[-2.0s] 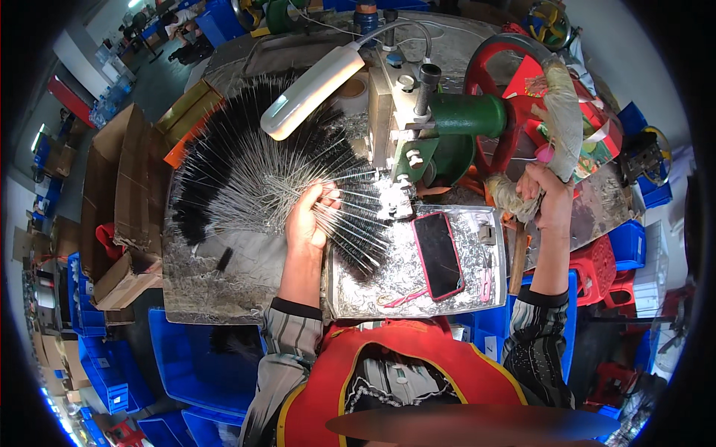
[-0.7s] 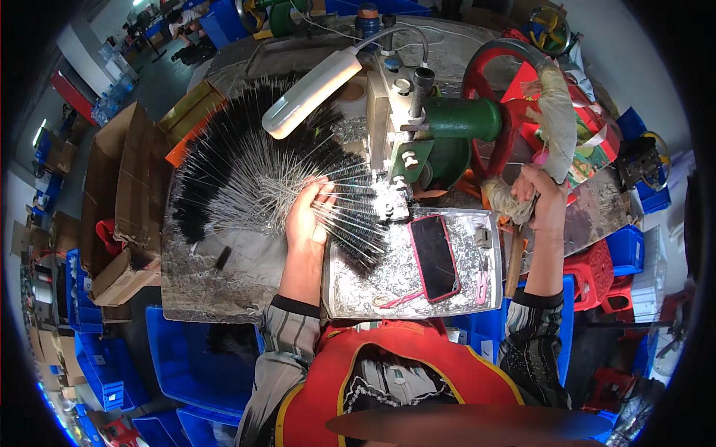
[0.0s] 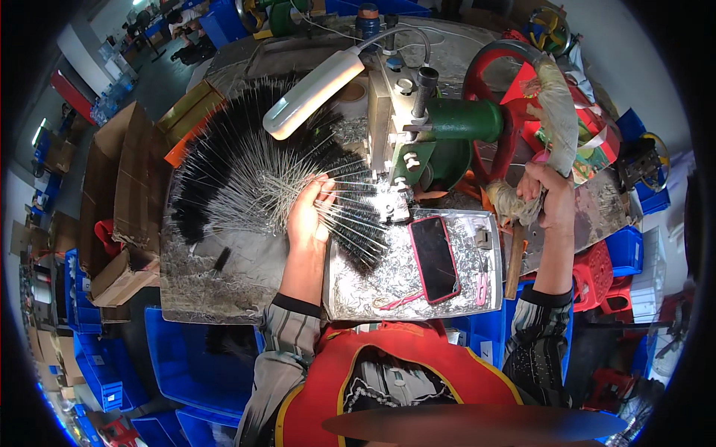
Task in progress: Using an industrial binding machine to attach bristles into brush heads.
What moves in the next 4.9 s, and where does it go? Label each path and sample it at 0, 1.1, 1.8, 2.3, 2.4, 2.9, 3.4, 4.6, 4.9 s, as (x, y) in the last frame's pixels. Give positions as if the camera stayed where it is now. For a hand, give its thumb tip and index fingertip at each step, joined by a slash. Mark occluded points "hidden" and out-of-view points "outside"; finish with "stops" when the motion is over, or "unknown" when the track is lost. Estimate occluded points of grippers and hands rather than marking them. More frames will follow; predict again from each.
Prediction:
left hand: (314, 182)/(315, 176) (319, 184)/(314, 175) (323, 184)/(321, 174) (322, 184)/(318, 173) (323, 183)/(318, 172) (322, 184)/(320, 175) (324, 193)/(327, 190) (321, 190)/(317, 184) (321, 190)/(318, 182)
right hand: (533, 164)/(536, 181) (532, 167)/(533, 176) (527, 175)/(526, 185) (530, 172)/(531, 192) (532, 169)/(534, 188) (509, 184)/(506, 193) (506, 183)/(504, 197) (523, 177)/(523, 190) (526, 175)/(526, 188)

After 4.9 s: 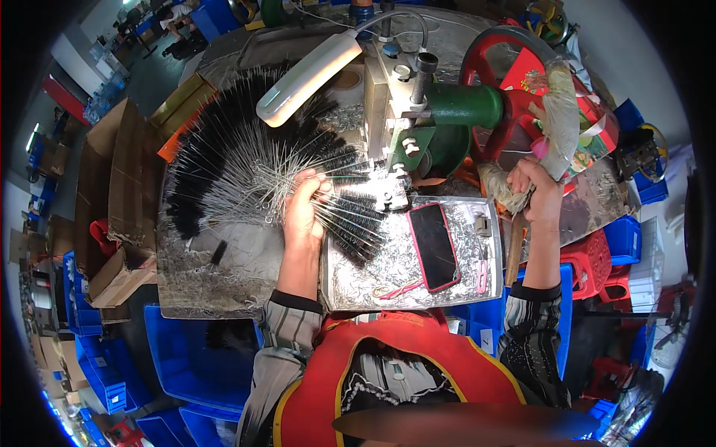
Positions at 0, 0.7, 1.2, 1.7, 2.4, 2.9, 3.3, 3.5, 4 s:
right hand: (526, 161)/(526, 174) (527, 161)/(525, 172) (523, 160)/(523, 170) (537, 144)/(541, 160) (529, 157)/(531, 175) (520, 162)/(520, 174) (529, 155)/(531, 173) stops

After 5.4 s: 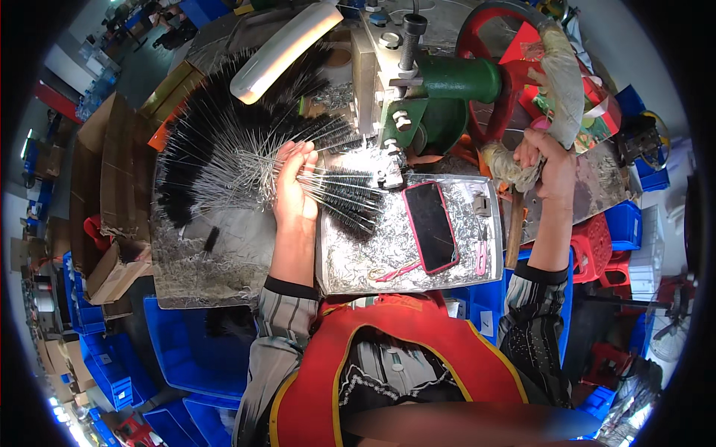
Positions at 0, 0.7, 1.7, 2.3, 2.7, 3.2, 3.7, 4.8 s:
bunch of black wire-stem brushes: (322, 179) (322, 182) (325, 180) (305, 178) (315, 170) (313, 169) (322, 176) (319, 174)
left hand: (300, 153)/(293, 144) (304, 163)/(299, 156) (310, 158)/(305, 151) (280, 158)/(276, 150) (291, 158)/(286, 150) (318, 168)/(309, 153) (312, 166)/(301, 154) (310, 154)/(299, 146)
right hand: (532, 130)/(534, 145) (529, 133)/(529, 147) (513, 145)/(511, 149) (496, 164)/(504, 151) (348, 221)/(344, 200) (348, 210)/(358, 203) (499, 166)/(502, 164) (515, 148)/(514, 161)

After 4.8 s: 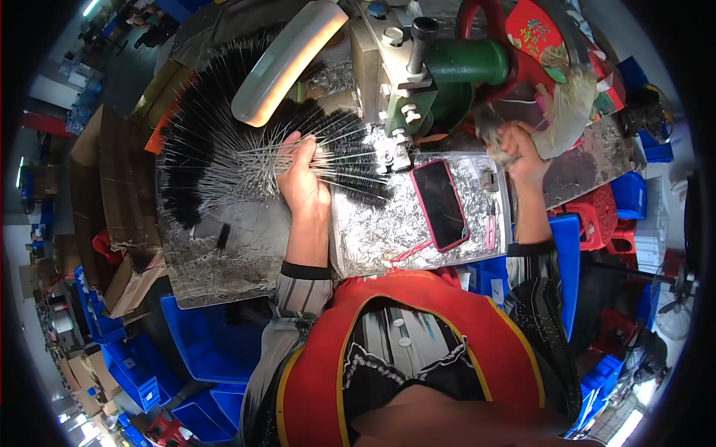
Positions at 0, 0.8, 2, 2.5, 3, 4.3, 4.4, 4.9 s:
left hand: (313, 142)/(300, 134) (315, 141)/(301, 133) (298, 149)/(301, 144) (299, 151)/(301, 145) (297, 153)/(302, 145) (297, 155)/(302, 147) (299, 156)/(302, 147) (305, 153)/(307, 144)
right hand: (522, 128)/(520, 141) (531, 122)/(532, 137) (533, 121)/(534, 136) (529, 125)/(529, 139) (541, 111)/(548, 132) (531, 123)/(528, 129) (530, 122)/(528, 129) (541, 115)/(542, 130)

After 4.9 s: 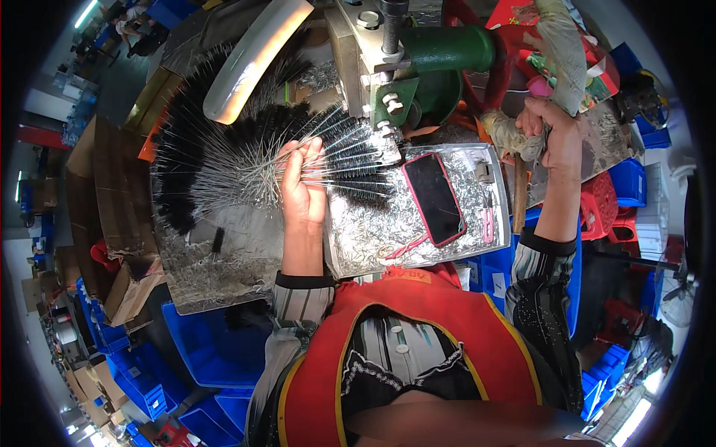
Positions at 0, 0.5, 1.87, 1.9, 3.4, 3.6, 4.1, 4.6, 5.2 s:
right hand: (533, 99)/(535, 115) (507, 114)/(506, 124) (511, 110)/(511, 114) (512, 111)/(512, 115) (521, 106)/(519, 116) (532, 98)/(535, 116) (506, 112)/(502, 117) (508, 111)/(506, 121) (531, 92)/(538, 114)

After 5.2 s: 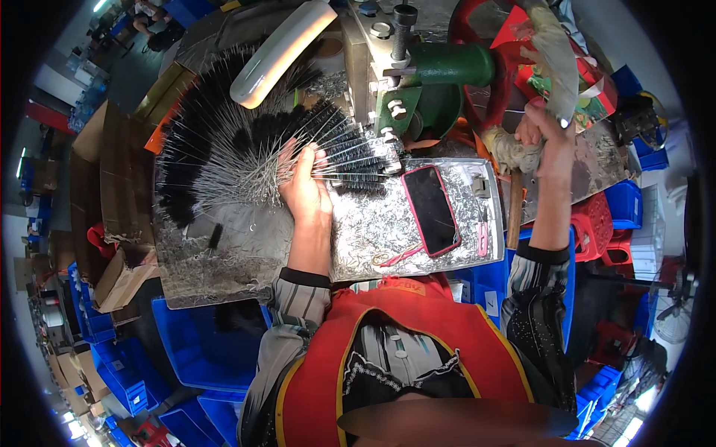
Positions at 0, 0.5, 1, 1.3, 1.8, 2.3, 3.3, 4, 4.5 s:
left hand: (308, 149)/(295, 141) (309, 149)/(298, 138) (307, 148)/(296, 138) (313, 144)/(300, 134) (312, 141)/(301, 132) (319, 139)/(306, 128) (317, 153)/(305, 140) (314, 146)/(304, 136) (311, 146)/(302, 139)
right hand: (529, 109)/(535, 129) (522, 117)/(523, 133) (531, 108)/(537, 131) (510, 127)/(509, 135) (532, 108)/(541, 132) (510, 126)/(508, 138) (525, 117)/(528, 134) (512, 125)/(512, 137) (532, 103)/(546, 128)

